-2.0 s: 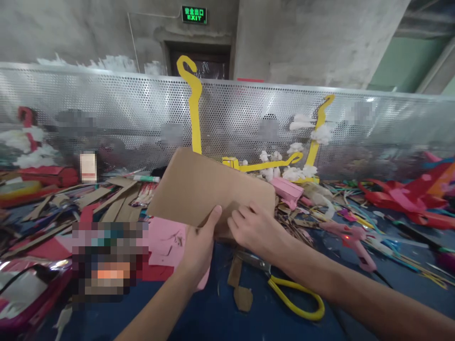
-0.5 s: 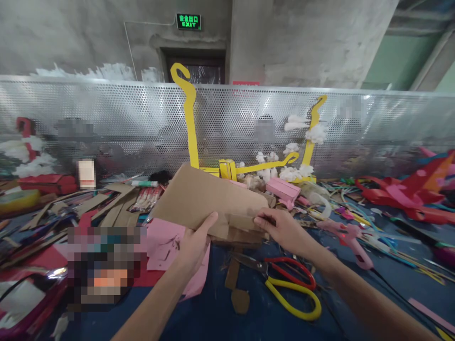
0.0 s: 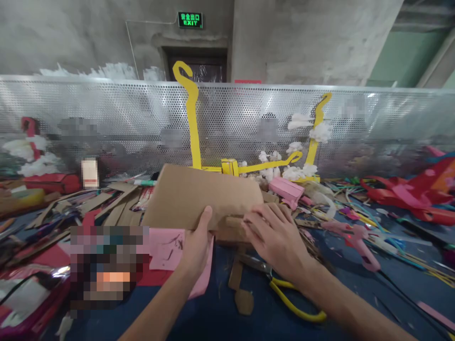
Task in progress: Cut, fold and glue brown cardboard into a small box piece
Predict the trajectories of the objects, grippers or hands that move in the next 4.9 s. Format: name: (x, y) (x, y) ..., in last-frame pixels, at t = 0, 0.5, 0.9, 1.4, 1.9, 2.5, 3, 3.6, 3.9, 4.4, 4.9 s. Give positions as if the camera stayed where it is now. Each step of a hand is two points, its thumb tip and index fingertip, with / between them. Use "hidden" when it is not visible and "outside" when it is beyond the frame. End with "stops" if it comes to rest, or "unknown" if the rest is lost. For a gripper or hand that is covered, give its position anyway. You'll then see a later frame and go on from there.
large brown cardboard sheet: (204, 199) (200, 199) (222, 202) (248, 206) (213, 199) (204, 195) (212, 204) (211, 203) (209, 198) (199, 195) (196, 269)
right hand: (245, 225)/(244, 228) (237, 218)/(234, 224) (240, 224)/(238, 223) (249, 228)/(244, 219) (248, 220)/(246, 228) (258, 212)/(247, 223) (245, 219)/(240, 227) (257, 232)/(245, 230) (270, 233)/(259, 225) (318, 233)/(310, 233) (238, 199)/(238, 194)

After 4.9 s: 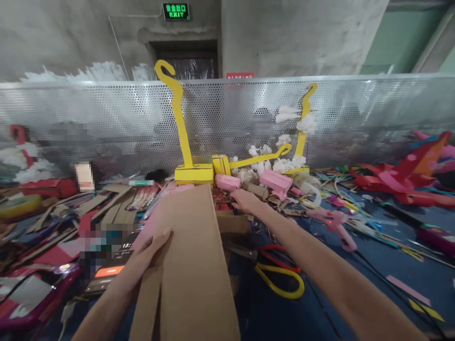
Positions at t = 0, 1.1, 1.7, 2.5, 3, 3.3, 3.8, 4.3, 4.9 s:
large brown cardboard sheet: (191, 260) (211, 268) (209, 264) stops
slim metal craft knife: hidden (280, 243) (223, 265) (210, 295) (201, 299) (200, 302) (199, 302) (201, 296) (201, 304)
left hand: (174, 231)/(173, 232) (183, 237)/(182, 232) (176, 312)/(188, 287) (176, 307)/(185, 288) (177, 306)/(185, 289) (176, 307)/(185, 289) (175, 309)/(185, 288) stops
right hand: (228, 194)/(227, 188) (257, 226)/(250, 229) (200, 267)/(199, 268) (202, 287)/(196, 295) (196, 289)/(191, 295) (194, 288)/(191, 298) (194, 289)/(190, 302) (195, 286)/(194, 295) (197, 295)/(195, 304)

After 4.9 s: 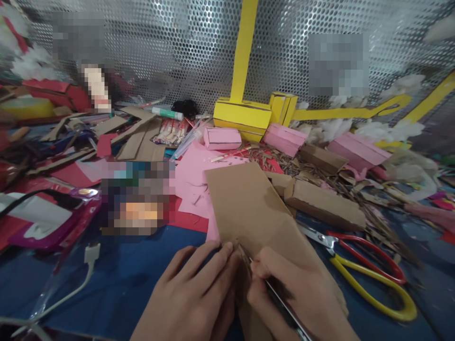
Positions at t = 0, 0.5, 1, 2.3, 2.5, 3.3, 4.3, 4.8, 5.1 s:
large brown cardboard sheet: (257, 230) (257, 230) (257, 230) (257, 230) (257, 230) (257, 230) (267, 245) (273, 243) (283, 247)
narrow brown cardboard strip: hidden hidden hidden hidden hidden (255, 317) (284, 316) (280, 288) (263, 252)
slim metal craft knife: (277, 298) (277, 304) (303, 301) (273, 299) (272, 298) (345, 293) (347, 242) (323, 217) (325, 219)
left hand: (234, 286)/(244, 259) (234, 284)/(243, 259) (233, 282)/(244, 260) (234, 288)/(241, 259) (234, 289)/(243, 262) (214, 289)/(239, 269) (249, 263)/(254, 251) (253, 244)/(247, 240) (251, 245)/(246, 239)
right hand: (263, 279)/(266, 295) (268, 289)/(278, 311) (282, 284)/(289, 307) (257, 277)/(260, 297) (257, 281)/(263, 305) (289, 254)/(290, 252) (297, 202)/(274, 211) (293, 185)/(274, 199) (294, 186)/(279, 202)

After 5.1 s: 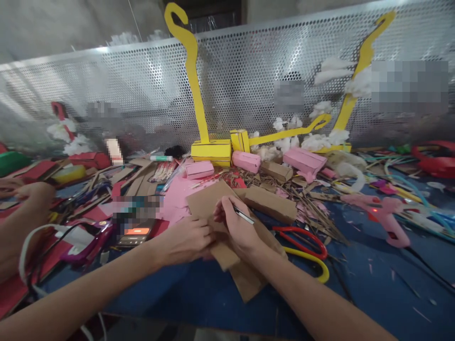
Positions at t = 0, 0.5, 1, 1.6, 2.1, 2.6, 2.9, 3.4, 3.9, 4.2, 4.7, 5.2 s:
narrow brown cardboard strip: (219, 248) (172, 200) (205, 175) (223, 196) (210, 191) (203, 186) (195, 185) (204, 194) (204, 193) (202, 191) (205, 190) (208, 193)
slim metal craft knife: (240, 214) (238, 213) (228, 236) stops
scissors with red and yellow handles: (286, 243) (286, 243) (286, 243) (287, 244) (289, 227) (291, 209) (260, 210) (259, 224) stops
left hand: (212, 245)/(210, 242) (192, 218)/(192, 229) (228, 192)/(222, 211) (228, 202)/(228, 209) (223, 196)/(221, 203) (222, 198)/(219, 195) (222, 198)/(222, 201) (232, 212)/(233, 211) (232, 217)/(231, 215) (231, 212)/(236, 209) (227, 203)/(230, 202) (230, 211)/(232, 211)
right hand: (223, 196)/(219, 209) (221, 195)/(217, 208) (240, 203)/(236, 199) (287, 235)/(277, 229) unknown

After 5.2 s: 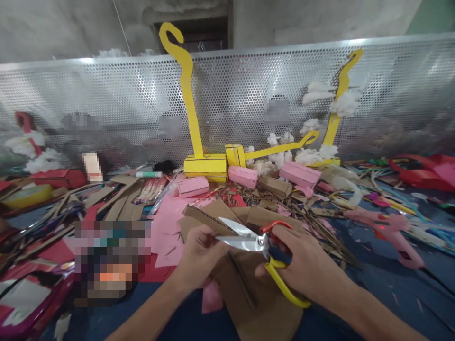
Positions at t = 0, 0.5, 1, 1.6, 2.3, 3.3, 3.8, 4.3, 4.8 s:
narrow brown cardboard strip: (211, 221) (210, 221) (209, 223) (206, 217) (226, 228) (230, 238) (229, 234) (232, 245) (234, 243)
scissors with red and yellow handles: (267, 249) (272, 245) (269, 248) (275, 238) (283, 241) (261, 252) (260, 248) (261, 252) (264, 251)
left hand: (239, 242)/(239, 241) (233, 234)/(234, 230) (237, 240)/(239, 238) (225, 223)/(229, 229) (221, 221)/(217, 202) (234, 235)/(236, 235) (223, 224)/(227, 224) (232, 236)/(236, 237) (229, 232)/(235, 232)
right hand: (259, 261)/(276, 251) (263, 259)/(270, 233) (259, 258)/(275, 248) (264, 246)/(275, 237) (271, 253)/(274, 233) (256, 272)/(272, 263) (256, 265)/(276, 265) (253, 271)/(270, 259) (253, 264)/(279, 265)

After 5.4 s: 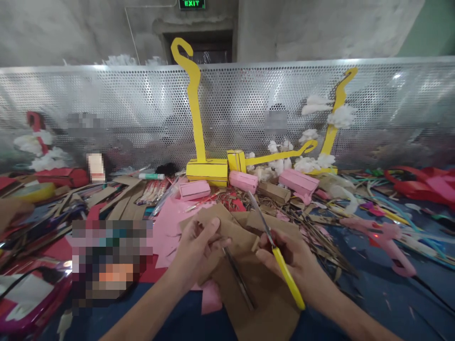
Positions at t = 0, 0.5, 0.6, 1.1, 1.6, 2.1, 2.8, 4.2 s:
narrow brown cardboard strip: (229, 230) (237, 240) (236, 238) (214, 242) (210, 215) (210, 213) (209, 213) (212, 218)
scissors with red and yellow handles: (274, 246) (281, 238) (279, 238) (275, 241) (264, 249) (259, 257) (258, 258) (261, 253)
left hand: (221, 221)/(215, 219) (233, 233)/(230, 236) (230, 229)/(227, 233) (219, 220)/(219, 214) (218, 219)/(215, 228) (223, 227)/(229, 223) (223, 230)/(226, 227) (228, 233)/(231, 231)
right hand: (256, 251)/(263, 254) (259, 243)/(270, 261) (259, 245)/(268, 259) (263, 257)/(261, 232) (257, 264)/(262, 254) (261, 275)/(269, 267) (260, 277)/(270, 273) (256, 269)/(275, 269)

